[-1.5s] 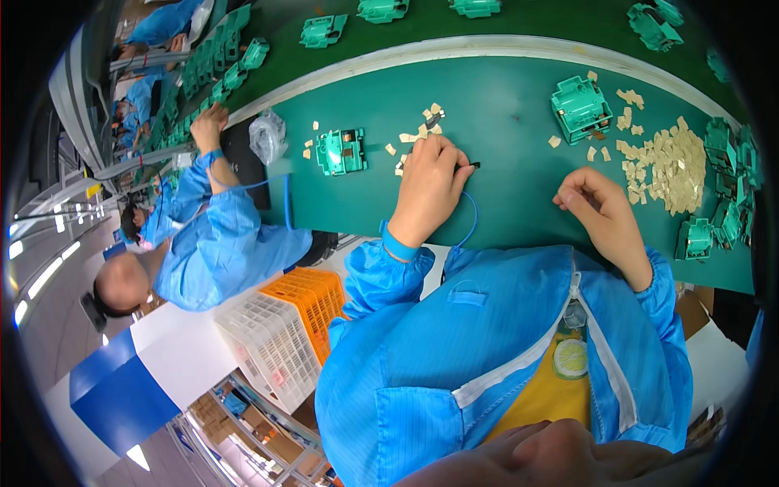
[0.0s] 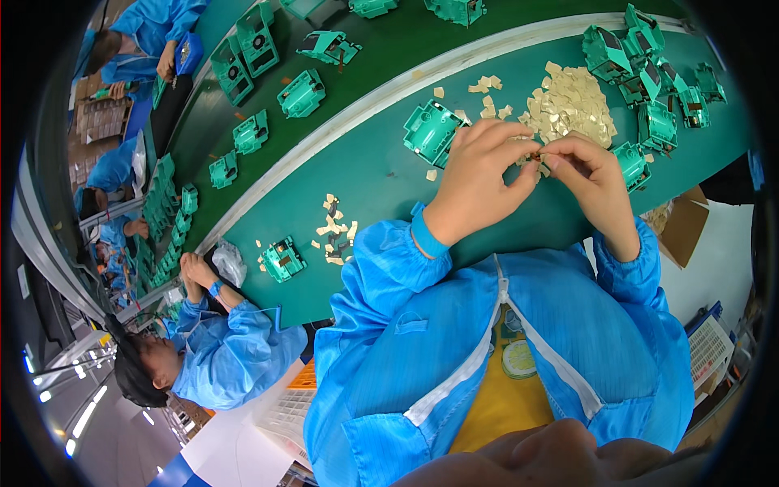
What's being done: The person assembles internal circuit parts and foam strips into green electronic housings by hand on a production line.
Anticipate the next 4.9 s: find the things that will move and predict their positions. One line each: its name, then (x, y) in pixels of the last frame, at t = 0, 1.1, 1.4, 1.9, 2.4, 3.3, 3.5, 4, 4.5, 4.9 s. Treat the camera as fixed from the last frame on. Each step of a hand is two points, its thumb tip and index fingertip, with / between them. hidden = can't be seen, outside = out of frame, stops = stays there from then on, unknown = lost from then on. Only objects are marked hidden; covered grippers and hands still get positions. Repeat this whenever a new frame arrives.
green plastic housing: (329, 47) (329, 47) (329, 47) (329, 47) (329, 47) (461, 201) (444, 196) (458, 185) (466, 201) (471, 201)
small black flexible circuit strip: (536, 156) (518, 168) (517, 169) (471, 164) (420, 171) (343, 207) (384, 160) (488, 208) stops
left hand: (528, 160)/(528, 150) (507, 182)/(507, 174) (506, 183)/(506, 175) (459, 179)/(463, 176) (415, 185)/(411, 182) (348, 210)/(334, 205) (408, 222)/(400, 209) (467, 220)/(470, 178) stops
right hand: (547, 160)/(544, 151) (532, 177)/(527, 167) (538, 158)/(533, 148) (535, 108)/(544, 106) (476, 100)/(501, 98) (420, 198)/(381, 176) (442, 199)/(411, 170) (493, 202)/(503, 205) (492, 208)/(504, 206) (491, 210)/(506, 208)

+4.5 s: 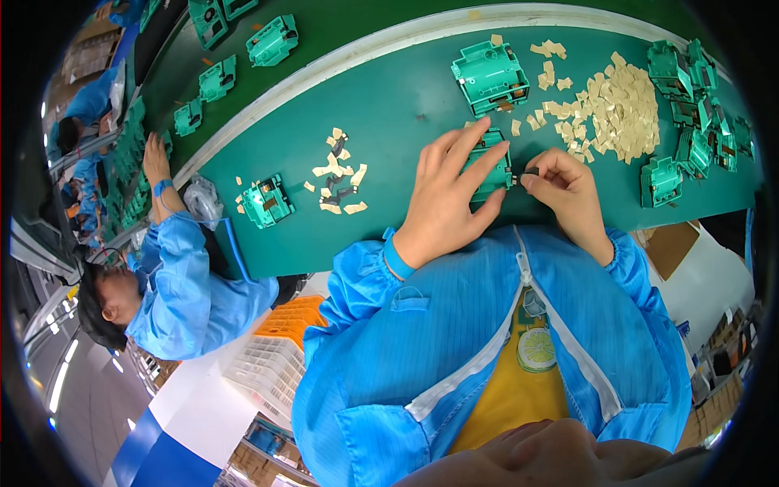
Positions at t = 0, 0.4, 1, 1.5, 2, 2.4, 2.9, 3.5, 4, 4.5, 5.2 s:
green plastic housing: (489, 166) (493, 167) (492, 166) (491, 166) (493, 163) (490, 170) (488, 171) (488, 171) (484, 170) (491, 177) (477, 183)
small black flexible circuit strip: (522, 175) (520, 182) (519, 181) (516, 180) (510, 191) (505, 197) (500, 200) (499, 199) (494, 197) hidden hidden
left hand: (496, 198)/(505, 149) (495, 193)/(505, 147) (497, 190)/(502, 148) (498, 192)/(502, 146) (501, 209)/(492, 146) (488, 207)/(483, 151) (480, 208)/(481, 150) unknown
right hand: (523, 181)/(537, 183) (521, 183)/(538, 184) (518, 184)/(534, 187) (520, 183)/(533, 184) (522, 194)/(528, 196) (516, 196)/(522, 195) (509, 199)/(517, 199) (509, 196)/(518, 195) (504, 191)/(518, 186) (511, 174)/(518, 152) (516, 178)/(512, 115)

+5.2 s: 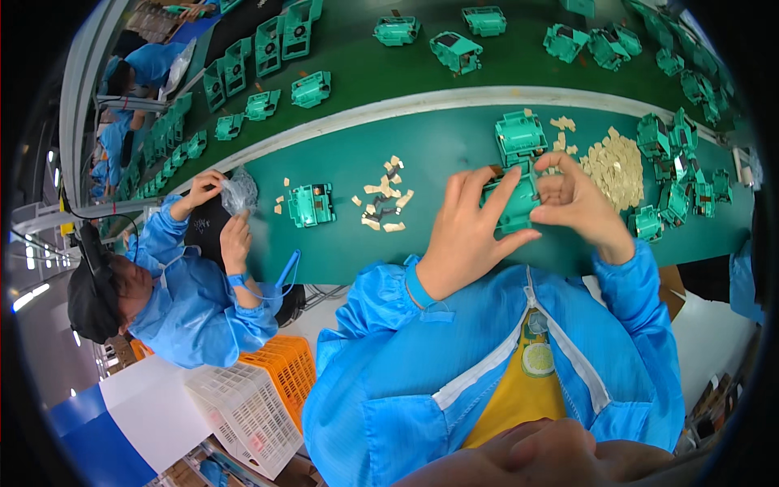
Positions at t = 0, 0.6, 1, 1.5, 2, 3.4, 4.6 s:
green plastic housing: (512, 201) (384, 73) (329, 91) stops
small black flexible circuit strip: hidden (382, 200) (413, 199) (493, 197) (559, 189) (602, 200) (569, 180)
left hand: (521, 227)/(514, 173) (388, 200)/(381, 194) (410, 201)/(402, 203) (487, 207)/(481, 187) (554, 191)/(553, 175) (571, 180)/(572, 174) (559, 190)/(560, 182)
right hand: (536, 207)/(535, 165) (400, 84)/(405, 66) (470, 184)/(466, 174) (500, 202)/(497, 193) (563, 202)/(557, 193) (613, 210)/(611, 204) (615, 165)/(619, 166)

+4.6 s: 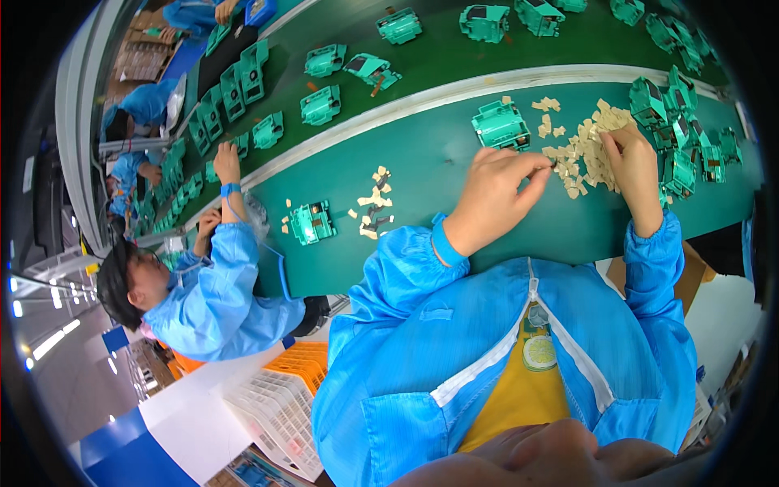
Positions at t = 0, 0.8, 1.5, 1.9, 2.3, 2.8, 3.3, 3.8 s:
green plastic housing: (371, 71) (352, 80) (466, 203) (492, 197) stops
small black flexible circuit strip: (551, 164) hidden hidden (521, 217) stops
left hand: (542, 177)/(542, 168) (426, 196)/(419, 188) (471, 229)/(479, 203) (503, 231)/(513, 186) (501, 228)/(509, 186) (501, 226)/(509, 188) (503, 223)/(508, 187) (505, 229)/(508, 188)
right hand: (608, 138)/(612, 138) (367, 79)/(374, 61) (495, 186)/(475, 162) (524, 214)/(529, 213) stops

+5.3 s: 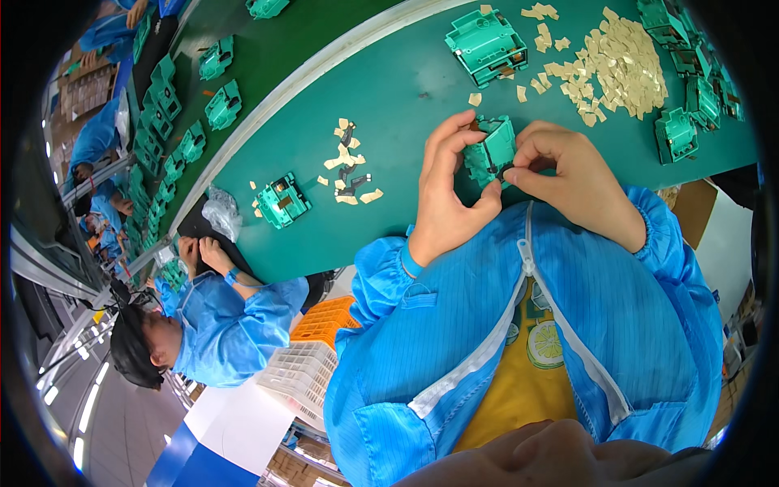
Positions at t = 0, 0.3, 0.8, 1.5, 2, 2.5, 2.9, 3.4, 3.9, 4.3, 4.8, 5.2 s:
green plastic housing: (491, 151) (490, 150) (334, 33) (255, 62) stops
green plastic housing: hidden hidden outside outside hidden (728, 137) stops
small black flexible circuit strip: hidden hidden hidden hidden hidden hidden hidden (333, 127) (282, 120) (298, 154) (460, 169) (548, 100)
left hand: (494, 185)/(481, 135) (488, 185)/(480, 134) (376, 46)/(332, 16) outside outside (565, 101)/(550, 60) (345, 169)/(333, 165) (337, 141)/(335, 141) (291, 129)/(301, 120) (301, 164)/(304, 158) (444, 173)/(441, 171) (540, 117)/(543, 101)
right hand: (513, 176)/(522, 175) (511, 175)/(524, 171) (542, 85)/(537, 90) outside unknown

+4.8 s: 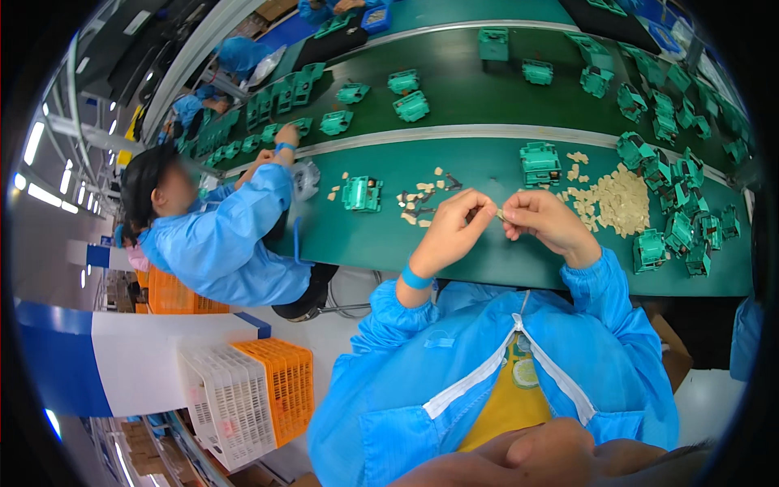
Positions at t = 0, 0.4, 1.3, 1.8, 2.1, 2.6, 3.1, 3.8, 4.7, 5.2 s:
small black flexible circuit strip: (500, 213) (562, 198) (601, 214) (582, 213) (575, 219) (576, 222) (574, 226) (568, 221) (591, 199) (557, 214)
left hand: (491, 210)/(488, 212) (555, 204)/(559, 192) (592, 215)/(596, 208) (575, 219)/(576, 214) (569, 224)/(570, 220) (569, 227)/(570, 222) (567, 231)/(568, 228) (562, 229)/(563, 224) (538, 199)/(548, 172) (524, 196)/(541, 159)
right hand: (506, 214)/(501, 219) (563, 208)/(557, 205) (610, 215)/(609, 209) (590, 222)/(589, 217) (582, 228)/(583, 228) (584, 233)/(582, 226) (582, 234)/(582, 229) (608, 206)/(611, 206) (593, 201)/(587, 205) (561, 213)/(563, 216)

